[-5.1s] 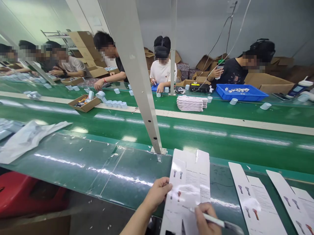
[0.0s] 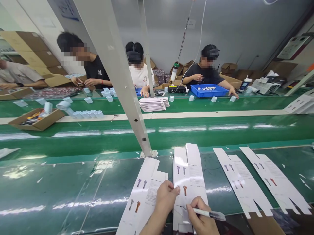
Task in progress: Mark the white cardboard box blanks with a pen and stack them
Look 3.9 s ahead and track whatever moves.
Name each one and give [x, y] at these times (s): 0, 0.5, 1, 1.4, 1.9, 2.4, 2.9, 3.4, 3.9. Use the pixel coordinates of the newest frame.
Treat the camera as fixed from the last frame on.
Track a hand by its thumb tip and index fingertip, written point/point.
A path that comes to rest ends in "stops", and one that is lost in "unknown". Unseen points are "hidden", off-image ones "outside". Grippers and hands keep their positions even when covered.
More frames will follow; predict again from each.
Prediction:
white pen: [204, 213] [209, 185] [218, 192] [252, 193] [237, 190] [230, 189] [224, 180] [235, 190] [225, 198]
stack of white box blanks: [188, 187] [188, 187] [189, 185] [194, 175] [216, 181] [214, 180] [218, 179] stops
white cardboard box blank: [188, 187] [143, 195] [141, 195] stops
left hand: [176, 190]/[174, 191] [131, 200]/[125, 205] [178, 193]/[172, 187] [189, 190]/[184, 182] [204, 190]/[194, 177] [192, 187]/[191, 185] [193, 186]/[191, 189] [197, 184]/[193, 189] [196, 184]/[193, 188]
right hand: [190, 204]/[194, 214] [195, 177]/[197, 185] [204, 177]/[202, 178] [239, 174]/[236, 177] [231, 179]/[227, 172] [222, 180]/[217, 172] [211, 174]/[212, 179] [217, 183]/[220, 192] [210, 194]/[213, 202]

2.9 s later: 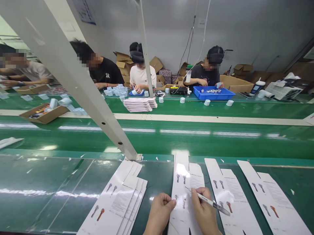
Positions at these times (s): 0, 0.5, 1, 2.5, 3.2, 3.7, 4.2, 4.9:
white pen: [209, 201] [217, 218] [204, 226] [205, 196] [215, 234] [231, 216] [210, 202] [205, 232]
white cardboard box blank: [188, 197] [188, 199] [188, 201] [126, 209] [126, 209] [126, 209] hidden hidden
white cardboard box blank: hidden hidden hidden [188, 200] [190, 204] [173, 204] [128, 207] [125, 210]
white cardboard box blank: hidden hidden hidden hidden hidden [193, 231] [193, 231] [186, 207]
left hand: [173, 201]/[171, 205] [176, 200]/[172, 205] [176, 200]/[172, 204] [171, 202]/[170, 206] [176, 203]/[169, 210] [156, 207]/[150, 216] [136, 212]/[136, 222] [172, 208]/[169, 211]
right hand: [193, 191]/[195, 198] [197, 205]/[200, 216] [185, 217]/[190, 227] [192, 186]/[195, 194] [196, 220]/[200, 232] [215, 202]/[215, 215] [194, 191]/[195, 197] [189, 219]/[193, 231]

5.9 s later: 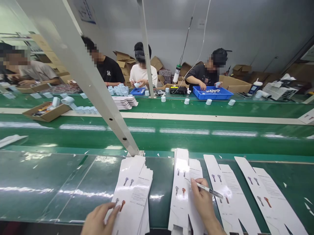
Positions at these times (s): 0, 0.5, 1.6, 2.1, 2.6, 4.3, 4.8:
white pen: [206, 188] [206, 221] [212, 207] [221, 211] [203, 189] [202, 187] [198, 214]
white cardboard box blank: [187, 193] [187, 193] [190, 194] [145, 198] [132, 198] hidden hidden
white cardboard box blank: hidden hidden hidden [188, 193] [188, 193] hidden [126, 200]
left hand: [126, 207]/[123, 207] [171, 194]/[172, 198] [171, 199]/[173, 200] [129, 208]/[126, 212] [157, 201]/[156, 210] unknown
right hand: [193, 179]/[195, 187] [189, 206]/[192, 216] [209, 190]/[206, 185] [203, 188]/[200, 183] [193, 180]/[197, 190] [193, 180]/[195, 187] [185, 205]/[188, 214]

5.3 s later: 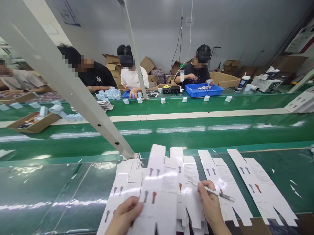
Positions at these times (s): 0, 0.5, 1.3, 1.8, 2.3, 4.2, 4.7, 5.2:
white pen: [213, 191] [197, 183] [208, 204] [206, 180] [200, 184] [202, 192] [204, 202] [203, 179]
white cardboard box blank: [159, 195] [145, 197] [124, 202] hidden hidden hidden hidden hidden
white cardboard box blank: [186, 188] [186, 188] [185, 188] [136, 198] [126, 201] hidden hidden hidden
white cardboard box blank: hidden hidden hidden hidden hidden [184, 187] [184, 186] [154, 193]
right hand: [200, 183]/[201, 190] [188, 176]/[191, 184] [194, 197]/[196, 206] [195, 173]/[197, 181] [188, 177]/[192, 185] [188, 184]/[191, 192] [189, 195]/[192, 204] [192, 173]/[195, 181]

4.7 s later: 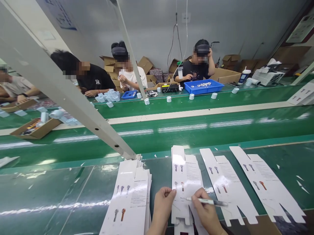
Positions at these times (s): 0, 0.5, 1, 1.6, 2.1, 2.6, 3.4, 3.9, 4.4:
white pen: [207, 201] [205, 178] [205, 186] [208, 199] [203, 181] [205, 194] [208, 191] [204, 182] [206, 187]
white cardboard box blank: [186, 186] [157, 195] [123, 205] [123, 205] hidden hidden hidden hidden hidden
white cardboard box blank: hidden [186, 186] [186, 186] [187, 187] [155, 196] [119, 207] [119, 207] hidden hidden
white cardboard box blank: hidden hidden hidden hidden [187, 188] [187, 188] [188, 187] [157, 198] [119, 210]
right hand: [192, 195]/[195, 203] [194, 172]/[198, 180] [191, 181]/[195, 189] [193, 192]/[197, 201] [193, 174]/[196, 182] [191, 187]/[196, 196] [198, 184]/[200, 193] [193, 176]/[197, 182] [192, 180]/[195, 188]

